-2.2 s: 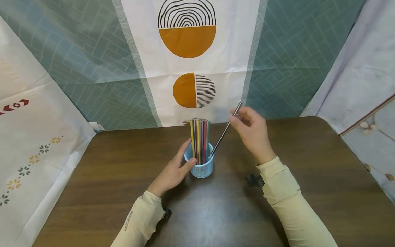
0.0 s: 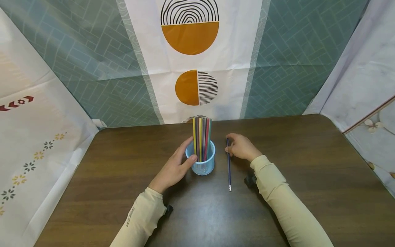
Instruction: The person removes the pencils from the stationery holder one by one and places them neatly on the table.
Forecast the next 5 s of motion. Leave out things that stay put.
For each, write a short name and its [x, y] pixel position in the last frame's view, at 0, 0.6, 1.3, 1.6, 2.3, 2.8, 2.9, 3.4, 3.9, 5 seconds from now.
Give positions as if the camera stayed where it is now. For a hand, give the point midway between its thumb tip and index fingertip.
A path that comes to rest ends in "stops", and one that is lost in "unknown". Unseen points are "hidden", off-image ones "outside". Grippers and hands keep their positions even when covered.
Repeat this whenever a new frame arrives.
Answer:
dark blue pencil: [229, 165] [232, 166] [238, 168] stops
teal pencil: [209, 140] [209, 140] [209, 140] [207, 140] [209, 141] [212, 138] [214, 136] [219, 131] [226, 126] [239, 125]
right hand: [224, 142] [225, 145] [205, 132] [204, 134] [206, 135] [210, 132] [211, 130] [218, 125] [228, 119] [241, 114]

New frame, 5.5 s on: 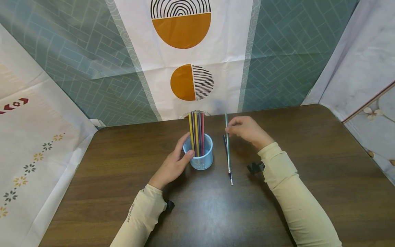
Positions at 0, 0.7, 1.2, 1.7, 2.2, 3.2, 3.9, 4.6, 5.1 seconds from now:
teal pencil: [228, 143] [226, 151] [225, 154] [219, 159] stops
red pencil: [203, 134] [203, 134] [203, 134] [203, 134] [203, 134] [202, 134] [207, 131] [217, 124] [227, 117]
right hand: [226, 130] [224, 137] [223, 140] [222, 138] [214, 132] [200, 129] [204, 126] [218, 116] [229, 109]

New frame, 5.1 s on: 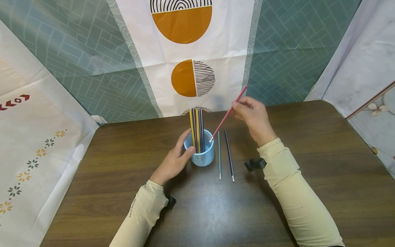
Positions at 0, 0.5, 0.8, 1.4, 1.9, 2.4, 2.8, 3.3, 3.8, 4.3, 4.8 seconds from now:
red pencil: [228, 114] [232, 113] [235, 113] [233, 123] [229, 134] [227, 138] [227, 140] [224, 144] [224, 148] [224, 150] [225, 151]
right hand: [231, 105] [234, 104] [237, 104] [233, 112] [228, 122] [226, 126] [225, 128] [223, 131] [222, 135] [221, 137] [222, 139]

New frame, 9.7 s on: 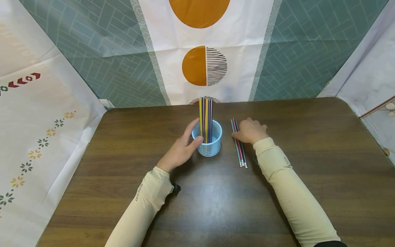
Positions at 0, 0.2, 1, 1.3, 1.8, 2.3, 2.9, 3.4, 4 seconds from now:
dark purple pencil: [210, 121] [210, 121] [210, 121] [211, 122] [217, 119] [225, 114] [238, 103] [244, 100] [248, 114]
right hand: [236, 135] [236, 135] [210, 113] [208, 119] [214, 119] [220, 109] [238, 96] [245, 94] [246, 107]

